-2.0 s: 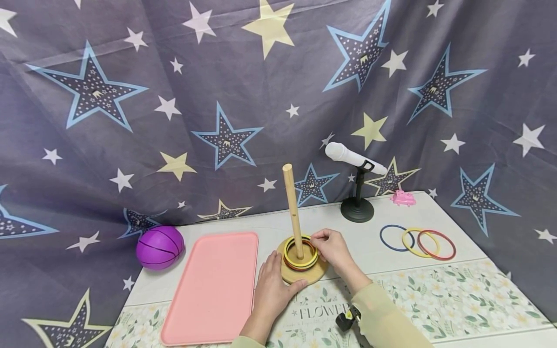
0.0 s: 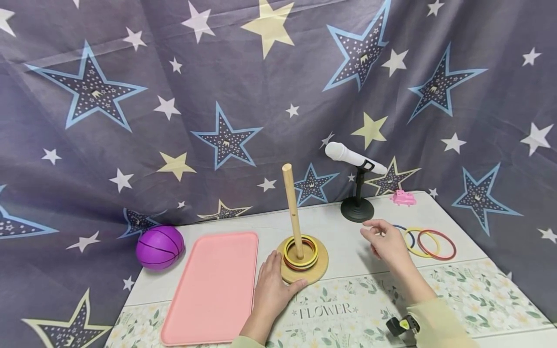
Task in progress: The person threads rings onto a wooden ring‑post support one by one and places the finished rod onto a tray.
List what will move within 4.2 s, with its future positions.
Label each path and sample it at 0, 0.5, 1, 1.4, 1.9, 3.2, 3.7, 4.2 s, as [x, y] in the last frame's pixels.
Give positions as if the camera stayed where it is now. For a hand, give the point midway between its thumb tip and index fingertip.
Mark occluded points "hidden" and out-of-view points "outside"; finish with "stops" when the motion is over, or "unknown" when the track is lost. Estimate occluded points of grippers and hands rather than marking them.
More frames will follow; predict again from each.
right hand: [355, 226] [392, 224] [419, 224] [430, 228] [442, 233] [445, 243] stops

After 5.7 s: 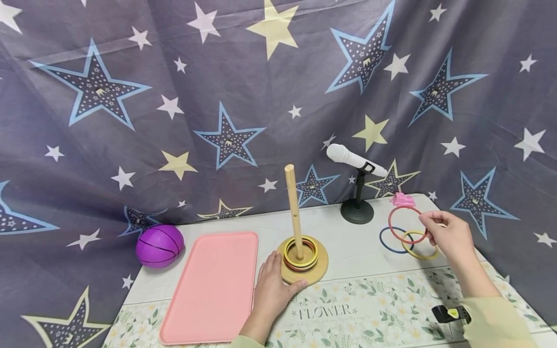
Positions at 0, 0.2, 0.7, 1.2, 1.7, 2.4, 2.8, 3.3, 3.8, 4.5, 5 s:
red plastic ring: [408, 225] [400, 221] [378, 211] [356, 201] [335, 193] [307, 182] [296, 180] [292, 185] [293, 194] [295, 209] [297, 221]
right hand: [413, 216] [405, 211] [384, 200] [363, 189] [343, 180] [317, 170] [306, 169] [302, 174] [303, 185] [304, 200] [304, 210]

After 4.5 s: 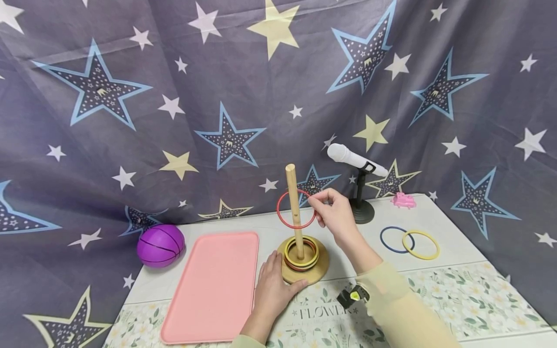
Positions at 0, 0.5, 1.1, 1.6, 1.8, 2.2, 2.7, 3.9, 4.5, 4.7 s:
red plastic ring: [296, 209] [298, 220] [300, 232] [301, 240] [302, 243] [302, 249] stops
right hand: [305, 200] [305, 210] [307, 222] [307, 229] [307, 232] [306, 236] stops

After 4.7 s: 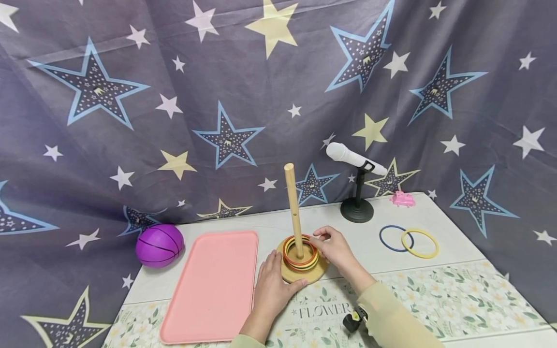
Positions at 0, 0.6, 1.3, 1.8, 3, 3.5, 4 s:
right hand: [306, 237] [332, 232] [368, 229] [390, 229] [428, 235] [432, 238] [431, 239]

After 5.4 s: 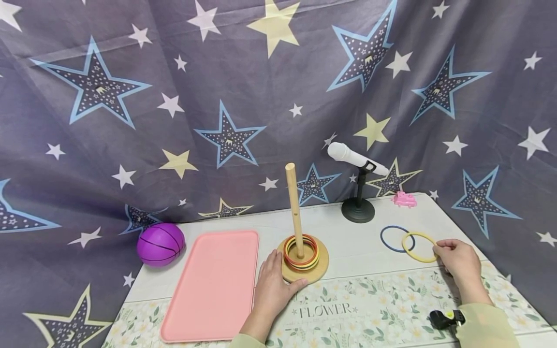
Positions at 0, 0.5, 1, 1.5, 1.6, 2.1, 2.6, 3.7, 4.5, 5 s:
yellow plastic ring: [420, 247] [423, 251] [424, 252] [424, 251] [423, 250] [422, 249] [418, 243] [390, 220] [363, 204] [344, 195]
right hand: [431, 246] [432, 245] [433, 246] [433, 244] [432, 243] [429, 242] [425, 234] [396, 208] [369, 190] [352, 181]

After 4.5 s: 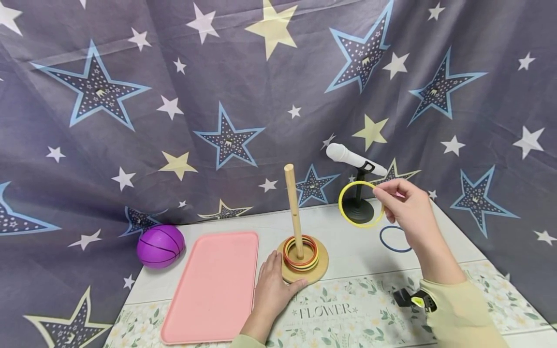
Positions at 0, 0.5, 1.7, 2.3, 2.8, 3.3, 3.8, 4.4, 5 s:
yellow plastic ring: [361, 204] [342, 195] [296, 179] [293, 185] [294, 194] [297, 206] [299, 217] [300, 230] [298, 242]
right hand: [368, 190] [351, 181] [307, 167] [303, 173] [304, 183] [305, 195] [307, 207] [307, 220] [303, 231]

